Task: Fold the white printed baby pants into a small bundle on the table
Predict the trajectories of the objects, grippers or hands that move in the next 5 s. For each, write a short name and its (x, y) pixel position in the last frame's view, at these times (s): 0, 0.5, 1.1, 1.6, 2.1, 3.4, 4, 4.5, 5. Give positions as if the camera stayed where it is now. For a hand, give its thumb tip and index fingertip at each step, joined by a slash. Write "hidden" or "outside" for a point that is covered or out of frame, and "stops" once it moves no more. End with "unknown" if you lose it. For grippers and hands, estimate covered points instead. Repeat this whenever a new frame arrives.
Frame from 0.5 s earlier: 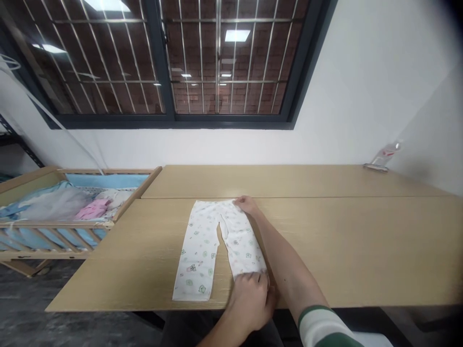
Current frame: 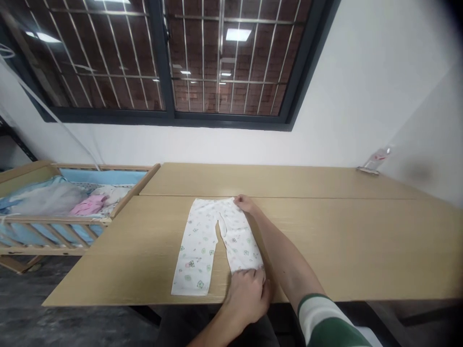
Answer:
white printed baby pants: (218, 238) (204, 242) (197, 248) (195, 246) (195, 246) (195, 246) (212, 253) (214, 237) (213, 227)
left hand: (267, 283)/(265, 282) (225, 271)/(223, 292) (175, 285)/(172, 304) (191, 305)/(189, 282) (197, 310)/(199, 286) (212, 294)/(212, 276) (189, 308)/(209, 305) (202, 241)/(201, 236) (206, 208)/(204, 202)
right hand: (235, 201)/(238, 202) (214, 192)/(217, 190) (194, 199)/(193, 197) (175, 226)/(173, 213) (178, 274)/(167, 258) (212, 217)/(207, 212) (231, 304)/(214, 292) (226, 238)/(225, 244) (222, 208)/(222, 209)

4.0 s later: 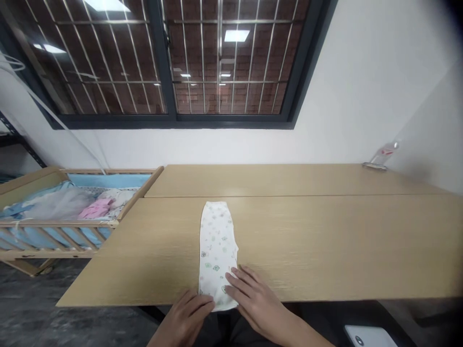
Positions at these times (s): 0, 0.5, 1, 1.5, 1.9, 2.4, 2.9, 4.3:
white printed baby pants: (218, 253) (219, 237) (218, 227) (216, 225) (216, 225) (216, 225) (219, 225) (220, 213)
left hand: (197, 307)/(217, 304) (207, 241)/(206, 236) (209, 208)/(208, 202) (227, 260)/(217, 246) (226, 258)/(218, 243) (220, 256)/(217, 243) (206, 240)/(210, 240) (211, 209)/(205, 200)
right hand: (238, 303)/(221, 291) (231, 237)/(231, 244) (226, 208)/(226, 209) (203, 241)/(193, 228) (205, 234)/(198, 224) (210, 218)/(205, 210) (229, 245)/(220, 226) (229, 206)/(230, 200)

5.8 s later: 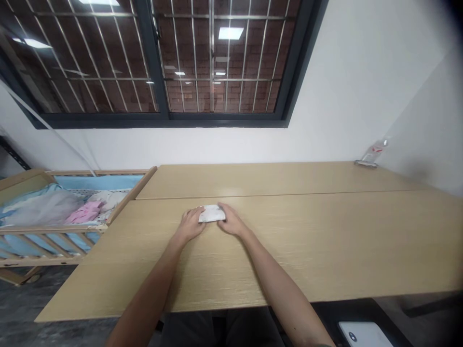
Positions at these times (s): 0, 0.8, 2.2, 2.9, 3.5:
left hand: (206, 220)/(207, 209) (207, 222)/(203, 210) (230, 252)/(220, 236) (228, 251)/(218, 237) (226, 251)/(217, 234)
right hand: (220, 220)/(217, 204) (220, 209)/(227, 203) (202, 233)/(195, 218) (203, 227)/(198, 217) (211, 212)/(212, 201)

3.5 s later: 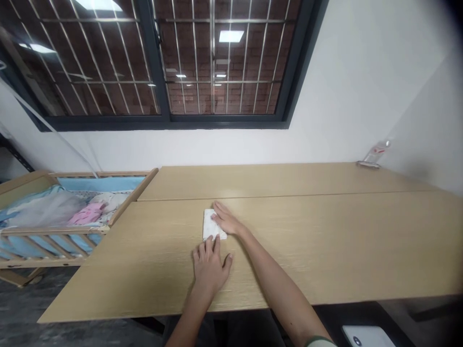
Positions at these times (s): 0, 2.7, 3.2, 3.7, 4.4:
white printed baby pants: (213, 225) hidden outside (187, 301) (214, 271)

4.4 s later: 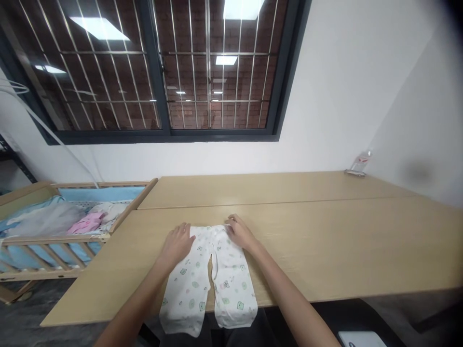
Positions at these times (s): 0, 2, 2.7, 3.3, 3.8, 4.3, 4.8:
white printed baby pants: (210, 270) (209, 244) (190, 249) (188, 254) (188, 246) stops
left hand: (193, 233)/(191, 227) (253, 280)/(250, 286) (184, 277)/(181, 302) (161, 291)/(158, 303) (184, 309)/(190, 294) (195, 306)/(199, 288) (196, 307)/(198, 288)
right hand: (231, 226)/(224, 227) (225, 210)/(229, 209) (199, 202)/(203, 201) (187, 209)/(190, 208) (163, 279)/(153, 264) (180, 273)/(168, 259) (189, 220)/(187, 211)

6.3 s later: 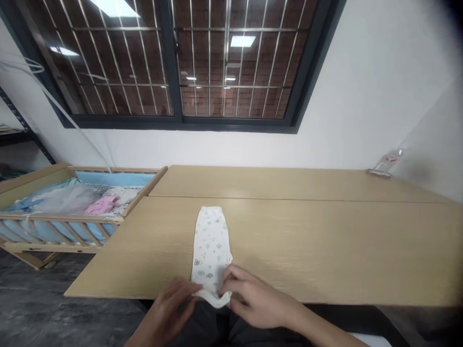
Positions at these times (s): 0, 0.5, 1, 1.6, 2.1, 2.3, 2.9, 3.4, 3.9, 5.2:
white printed baby pants: (211, 254) (212, 227) (216, 226) (211, 225) (211, 225) (211, 225) (214, 224) (214, 216) (212, 214) (216, 213)
left hand: (194, 296)/(203, 287) (204, 205)/(204, 206) (209, 216)/(208, 213) (216, 258)/(210, 244) (213, 257)/(209, 243) (207, 254)/(208, 245) (199, 235)/(201, 238) (203, 211)/(202, 215) (209, 208)/(202, 197) (210, 225)/(210, 211)
right hand: (233, 300)/(217, 300) (221, 209)/(223, 203) (223, 206)/(223, 201) (197, 236)/(191, 225) (204, 216)/(201, 205) (212, 211)/(211, 202) (223, 243)/(216, 233) (225, 212)/(226, 208) (217, 213)/(218, 201) (226, 220)/(220, 211)

